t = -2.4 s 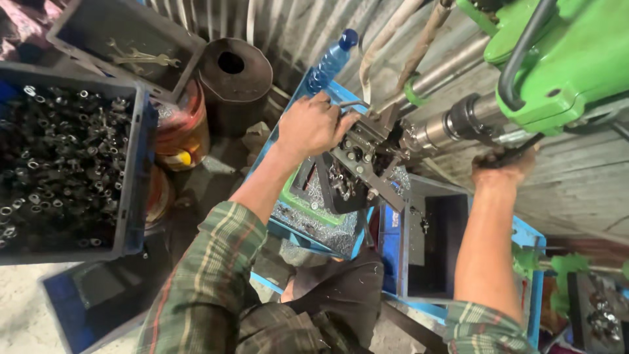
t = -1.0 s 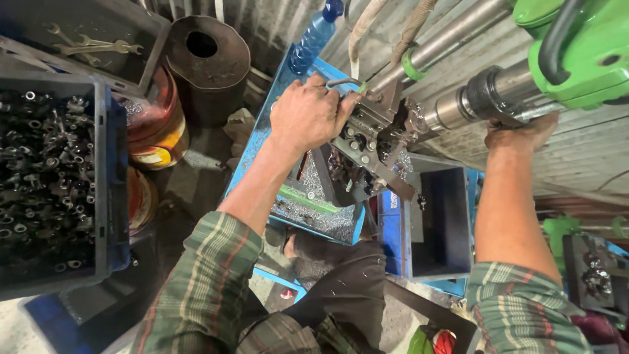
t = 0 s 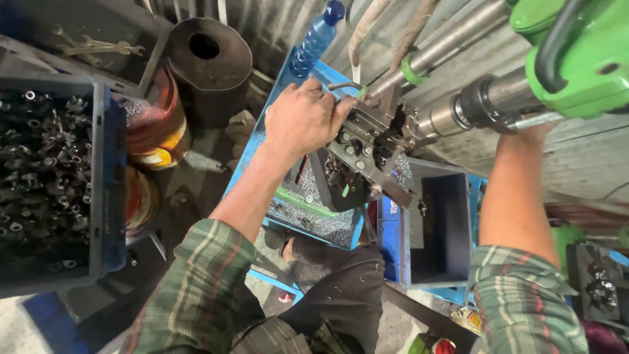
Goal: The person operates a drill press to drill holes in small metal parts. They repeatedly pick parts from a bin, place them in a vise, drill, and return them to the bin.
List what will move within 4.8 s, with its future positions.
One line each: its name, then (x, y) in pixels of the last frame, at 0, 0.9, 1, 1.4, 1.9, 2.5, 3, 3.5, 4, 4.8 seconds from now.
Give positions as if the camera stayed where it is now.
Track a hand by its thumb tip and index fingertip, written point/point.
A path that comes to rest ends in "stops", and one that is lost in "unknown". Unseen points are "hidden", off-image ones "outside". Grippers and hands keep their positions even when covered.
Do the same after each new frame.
silver toggle clamp lever: (314, 128) (311, 180) (311, 180) (311, 180) (311, 180) (290, 181) (318, 123) (321, 113) (323, 104) (322, 97)
drill press feed handle: (531, 121) (554, 161) (554, 161) (554, 161) (554, 161) (554, 161) (554, 161) outside (580, 104) (612, 87)
small dark metal part: hidden (396, 151) (395, 178) (371, 226) hidden hidden hidden hidden hidden hidden
small dark metal part: hidden hidden hidden hidden (366, 183) (396, 132) hidden hidden hidden hidden
left hand: (353, 103)/(325, 113) (287, 204)/(304, 201) (316, 214)/(328, 207) (327, 240)/(330, 242) (8, 228)/(35, 220) (358, 136)/(330, 88) (366, 97)/(332, 87) (374, 84)/(339, 83) (385, 73)/(348, 75) (394, 57)/(349, 65)
right hand: (591, 82)/(562, 54) (399, 147)/(402, 135) (395, 172)/(394, 164) (363, 231)/(365, 225) (362, 190)/(370, 187) (409, 128)/(403, 125) (538, 185)/(502, 181) outside (568, 100)/(553, 102) (616, 70)/(582, 60)

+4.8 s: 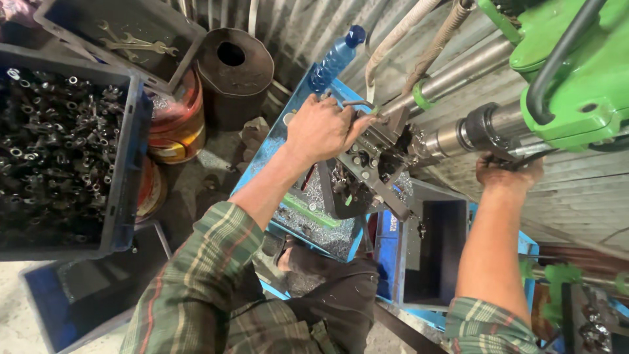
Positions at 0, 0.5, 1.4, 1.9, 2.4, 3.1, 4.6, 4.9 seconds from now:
silver toggle clamp lever: (322, 140) (324, 139) (321, 141) (308, 176) (304, 174) (304, 174) (329, 125) (332, 126)
drill press feed handle: (526, 160) (528, 156) (561, 188) (561, 188) (561, 188) (561, 188) (586, 165) (563, 174)
small dark metal part: hidden hidden hidden (408, 164) (359, 212) hidden hidden hidden
left hand: (369, 123)/(343, 122) (372, 121)/(345, 121) (377, 127)/(358, 97) (279, 130)/(313, 146) (303, 209)/(321, 229) (210, 173)/(204, 153) (382, 111)/(347, 115) (384, 113)/(351, 114)
right hand: (545, 148)/(523, 136) (552, 143)/(531, 129) (505, 162)/(486, 163) (419, 156)/(419, 150) (353, 217)/(357, 212) (398, 189)/(402, 181) outside (568, 185)/(531, 191)

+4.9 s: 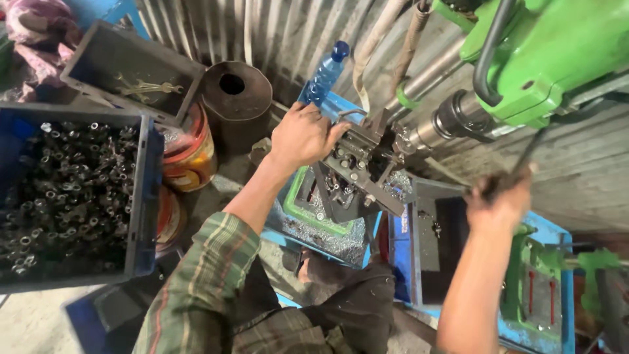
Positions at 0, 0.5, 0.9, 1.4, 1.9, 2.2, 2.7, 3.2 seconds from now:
silver toggle clamp lever: (310, 146) (313, 145) (312, 145) (311, 149) (308, 149) (310, 176) (295, 182) (295, 182)
drill press feed handle: (521, 162) (523, 141) (523, 140) (515, 141) (516, 139) (513, 143) (514, 171) (514, 171)
left hand: (346, 130)/(321, 134) (349, 127)/(325, 131) (351, 128)/(324, 134) (350, 132)/(324, 134) (349, 130)/(323, 137) (306, 173)/(311, 149) (358, 196)/(371, 179) (377, 213)/(385, 212)
right hand: (533, 171)/(501, 181) (540, 126)/(517, 118) (544, 120)/(521, 111) (537, 115)/(521, 108) (567, 82)/(552, 67) (544, 125)/(520, 106) (401, 189)/(402, 175) (387, 177)/(394, 171)

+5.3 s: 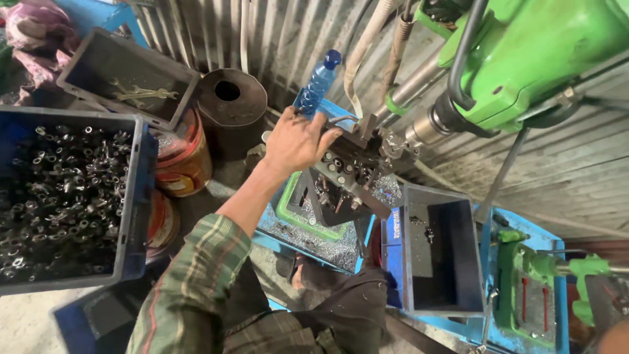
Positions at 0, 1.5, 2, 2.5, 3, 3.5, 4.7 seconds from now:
silver toggle clamp lever: (300, 152) (310, 149) (310, 150) (311, 149) (309, 151) (299, 189) (289, 186)
drill press feed handle: (501, 174) (518, 145) (509, 143) (504, 140) (505, 139) (517, 174) (517, 174)
left hand: (338, 133)/(320, 124) (348, 128)/(328, 123) (347, 128)/(327, 124) (347, 127)/(329, 121) (345, 129)/(331, 109) (276, 188)/(319, 199) (125, 208)/(127, 214)
right hand: (568, 163)/(589, 169) (542, 139)/(515, 128) (537, 123)/(517, 115) (539, 118)/(518, 107) (576, 95)/(548, 80) (483, 170)/(465, 177) (352, 171)/(367, 164)

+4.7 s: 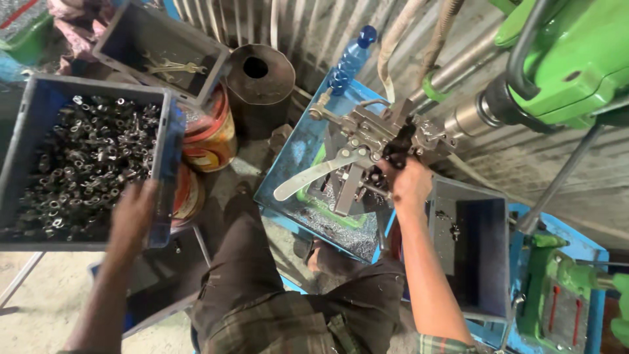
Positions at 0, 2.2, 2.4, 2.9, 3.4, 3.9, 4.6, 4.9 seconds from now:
silver toggle clamp lever: (312, 174) (327, 138) (329, 137) (332, 136) (334, 135) (332, 135) (330, 134) (321, 142)
drill press feed handle: (560, 179) outside (567, 171) (563, 149) (565, 146) (556, 141) (562, 138) (565, 151)
left hand: (154, 185)/(156, 191) (368, 122)/(340, 123) (368, 121)/(342, 122) (373, 119)/(345, 121) (377, 120)/(346, 126) (378, 120)/(347, 125) (377, 119)/(347, 125) (364, 124)/(341, 99)
right hand: (378, 162)/(394, 156) outside/(607, 234) (581, 184)/(533, 181) (579, 137)/(556, 127) (590, 133)/(568, 120) (595, 126)/(572, 113) outside/(611, 74) (579, 158)/(540, 149)

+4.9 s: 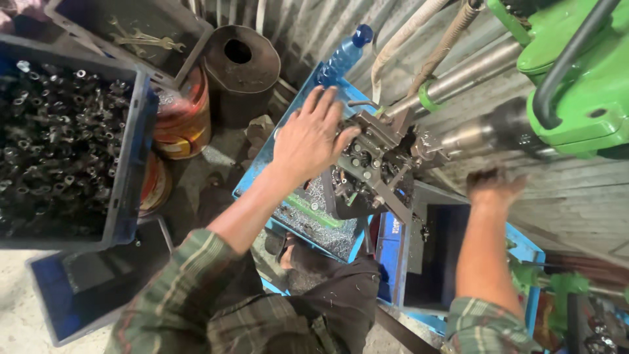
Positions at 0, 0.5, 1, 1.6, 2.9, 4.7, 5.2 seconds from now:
silver toggle clamp lever: (316, 148) (305, 176) (305, 176) (305, 176) (303, 174) (319, 139) (323, 135)
drill press feed handle: (531, 174) (536, 197) (536, 197) (536, 197) (536, 197) outside (530, 168)
left hand: (358, 132)/(336, 105) (314, 195)/(349, 196) (372, 170)/(384, 178) (122, 183)/(96, 185) (327, 171)/(308, 138) (359, 128)/(331, 122) (368, 126)/(335, 124)
right hand: (530, 173)/(499, 163) (450, 245)/(434, 246) (414, 311)/(405, 307) (380, 187)/(384, 173) (362, 197)/(366, 199) outside/(623, 260) (543, 160)/(518, 162)

